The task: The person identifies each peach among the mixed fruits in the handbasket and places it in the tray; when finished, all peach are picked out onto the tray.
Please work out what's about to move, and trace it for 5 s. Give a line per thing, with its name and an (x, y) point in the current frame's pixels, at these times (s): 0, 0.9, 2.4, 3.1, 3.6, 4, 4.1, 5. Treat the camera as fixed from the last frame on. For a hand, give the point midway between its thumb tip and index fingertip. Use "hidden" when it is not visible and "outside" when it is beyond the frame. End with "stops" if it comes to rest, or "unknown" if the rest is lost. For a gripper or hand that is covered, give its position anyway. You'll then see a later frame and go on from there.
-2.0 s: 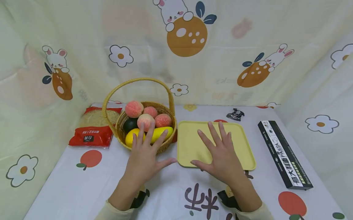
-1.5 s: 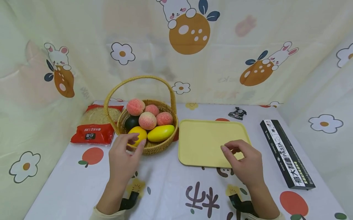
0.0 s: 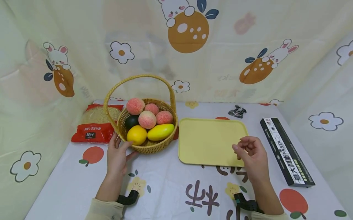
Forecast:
pale pink peach: (147, 119) (147, 119) (146, 120) (146, 120) (145, 119) (145, 120) (147, 121) (203, 122)
right hand: (240, 141) (186, 120) (146, 120) (147, 120) (147, 120) (148, 124) (149, 125) (201, 122)

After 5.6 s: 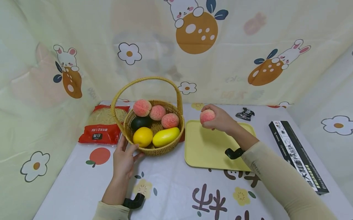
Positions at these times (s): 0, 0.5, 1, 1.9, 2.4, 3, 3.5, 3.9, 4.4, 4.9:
pale pink peach: (208, 117) (199, 120) (196, 123) (194, 125) stops
right hand: (207, 119) (199, 121) (196, 124) (198, 122) (209, 120) (223, 136) (192, 125) (170, 118) (165, 116) (166, 122)

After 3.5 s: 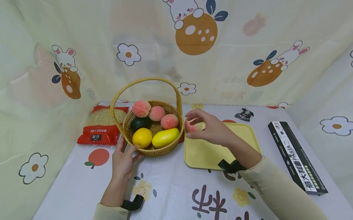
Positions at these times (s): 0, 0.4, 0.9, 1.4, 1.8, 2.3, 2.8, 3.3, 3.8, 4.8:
pink peach: (169, 122) (169, 122) (169, 122) (169, 123) (168, 124) (166, 127) (165, 126) (165, 124) (160, 119) (185, 124)
right hand: (192, 126) (170, 119) (164, 117) (165, 122) (165, 124) (163, 130) (165, 129) (164, 126) (159, 119) (185, 124)

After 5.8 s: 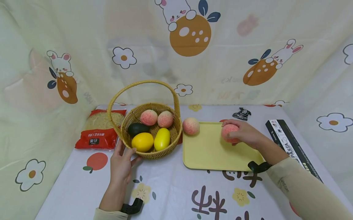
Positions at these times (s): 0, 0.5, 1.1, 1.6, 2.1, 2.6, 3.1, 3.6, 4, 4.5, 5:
pink peach: (231, 133) (219, 128) (211, 127) (211, 127) (214, 127) stops
right hand: (227, 130) (217, 126) (210, 125) (210, 125) (213, 123) (222, 123) (229, 128) (211, 129) (176, 123) (157, 113) (148, 113)

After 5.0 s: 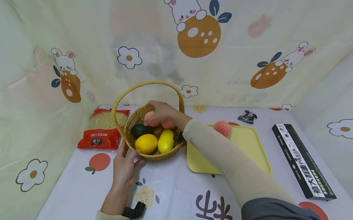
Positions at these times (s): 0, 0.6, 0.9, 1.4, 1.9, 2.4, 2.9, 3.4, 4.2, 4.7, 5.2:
pink peach: (152, 119) (149, 118) (149, 118) (148, 118) (148, 118) (148, 120) (142, 120) (144, 122) (187, 123) (229, 130) (258, 140)
right hand: (152, 114) (148, 118) (149, 118) (149, 117) (149, 120) (149, 123) (143, 123) (145, 125) (187, 126) (224, 131) (250, 138)

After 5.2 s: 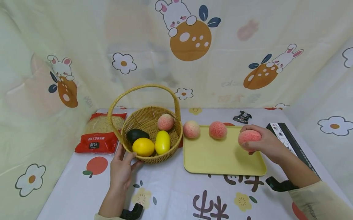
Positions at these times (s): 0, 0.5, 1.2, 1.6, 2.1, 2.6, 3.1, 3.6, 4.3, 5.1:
pink peach: (249, 139) (247, 134) (240, 131) (240, 132) (244, 134) stops
right hand: (244, 137) (242, 131) (237, 126) (238, 126) (243, 128) (255, 126) (244, 136) (207, 132) (164, 117) (159, 119)

